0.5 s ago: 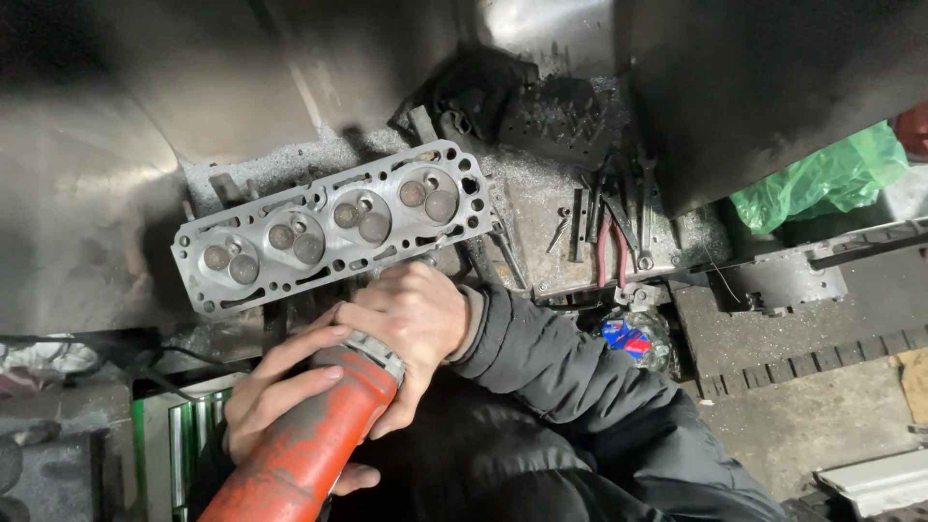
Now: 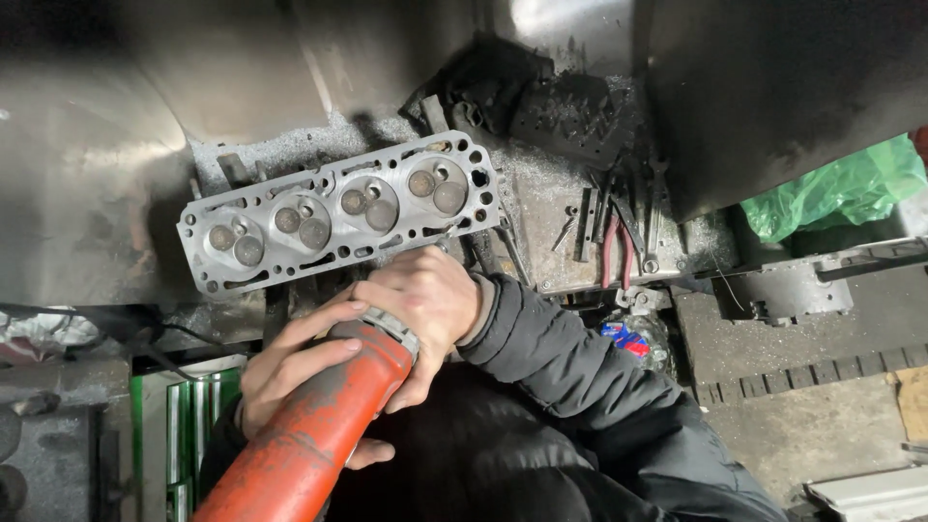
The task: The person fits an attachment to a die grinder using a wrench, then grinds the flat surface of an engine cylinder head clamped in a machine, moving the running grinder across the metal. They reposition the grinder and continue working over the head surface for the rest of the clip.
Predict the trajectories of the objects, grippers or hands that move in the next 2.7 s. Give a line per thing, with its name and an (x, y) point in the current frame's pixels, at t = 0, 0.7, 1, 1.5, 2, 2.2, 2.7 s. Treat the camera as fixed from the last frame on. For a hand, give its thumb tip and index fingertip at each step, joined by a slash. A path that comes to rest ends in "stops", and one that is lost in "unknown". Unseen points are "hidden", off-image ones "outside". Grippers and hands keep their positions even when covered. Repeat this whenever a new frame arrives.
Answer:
red die grinder: (322, 413) (319, 416) (319, 412) (325, 409) (343, 427) (351, 427) (370, 429)
left hand: (397, 446)/(351, 340) (401, 447)/(350, 337) (403, 445)/(354, 337) (408, 445)/(357, 337) (413, 462)/(356, 364) (427, 455)/(366, 363) (436, 461)/(375, 377)
right hand: (389, 403)/(366, 308) (394, 405)/(364, 305) (395, 401)/(369, 303) (400, 402)/(378, 303) (399, 420)/(372, 320) (413, 418)/(382, 324) (424, 428)/(390, 329)

